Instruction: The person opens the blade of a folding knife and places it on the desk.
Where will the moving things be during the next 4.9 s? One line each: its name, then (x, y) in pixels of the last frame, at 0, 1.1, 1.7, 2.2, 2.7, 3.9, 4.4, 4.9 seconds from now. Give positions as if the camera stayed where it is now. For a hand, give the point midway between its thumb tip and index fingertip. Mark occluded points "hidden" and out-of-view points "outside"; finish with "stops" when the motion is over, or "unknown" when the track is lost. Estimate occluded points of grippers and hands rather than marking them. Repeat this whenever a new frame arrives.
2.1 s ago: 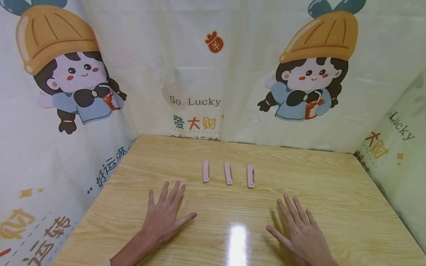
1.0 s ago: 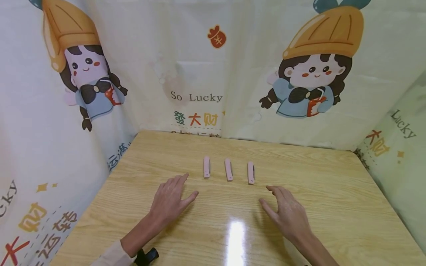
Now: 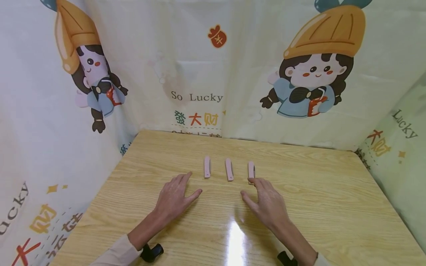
left hand: (195, 183) (197, 175) (199, 171) (202, 167) (205, 164) (205, 169) (206, 170) (209, 174)
right hand: (245, 188) (222, 180) (216, 176) stops

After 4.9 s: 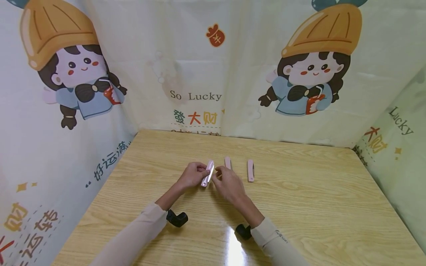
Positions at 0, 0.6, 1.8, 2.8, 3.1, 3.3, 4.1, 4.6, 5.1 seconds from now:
pink folding knife: (208, 174) (212, 178) (216, 185) stops
left hand: (208, 172) (212, 175) (217, 181) stops
right hand: (213, 174) (216, 173) (219, 181) (222, 183) (223, 184) (223, 182) (227, 182) stops

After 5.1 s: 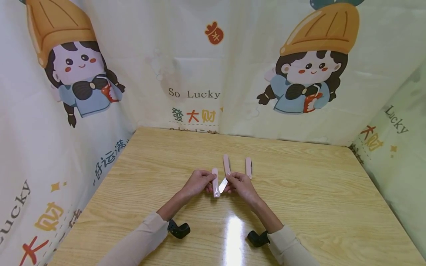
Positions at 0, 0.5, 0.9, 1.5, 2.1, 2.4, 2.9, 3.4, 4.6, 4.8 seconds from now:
left hand: (216, 179) (215, 179) (214, 180) (213, 179) (217, 181) (219, 192) (218, 192) (216, 192) stops
right hand: (226, 179) (227, 179) (229, 179) (232, 179) (233, 179) (233, 180) (234, 181) (235, 180) (238, 178) (238, 178)

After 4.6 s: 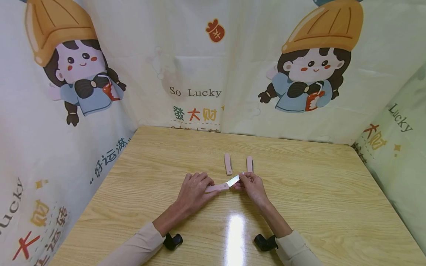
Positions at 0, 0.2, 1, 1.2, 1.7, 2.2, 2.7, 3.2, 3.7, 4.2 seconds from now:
pink folding knife: (220, 188) (220, 188) (220, 185) (220, 183) (220, 178) (215, 172) (212, 163) (210, 163) stops
left hand: (215, 191) (215, 191) (214, 192) (213, 191) (211, 185) (210, 180) (210, 171) (209, 169) stops

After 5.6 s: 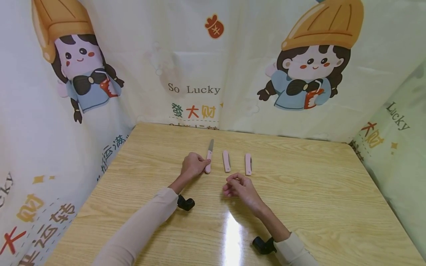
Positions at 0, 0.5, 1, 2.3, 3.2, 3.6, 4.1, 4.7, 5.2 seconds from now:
pink folding knife: (226, 161) (226, 161) (226, 161) (228, 164) (228, 165) (228, 168) (230, 176) (230, 181) (230, 186)
left hand: (208, 165) (207, 164) (206, 161) (230, 162) (230, 163) (231, 166) (232, 173) (233, 180) (235, 185)
right hand: (227, 182) (227, 183) (224, 188) (220, 196) (234, 185) (235, 184) stops

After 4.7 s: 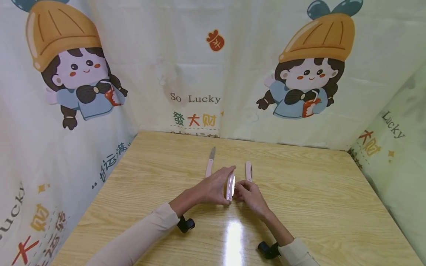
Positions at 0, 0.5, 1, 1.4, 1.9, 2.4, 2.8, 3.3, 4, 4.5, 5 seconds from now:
pink folding knife: (230, 188) (231, 193) (231, 194) stops
left hand: (234, 186) (236, 192) (231, 180) (233, 184) (232, 185) (232, 186) (231, 186) (230, 184) (226, 182) (224, 182) (223, 180)

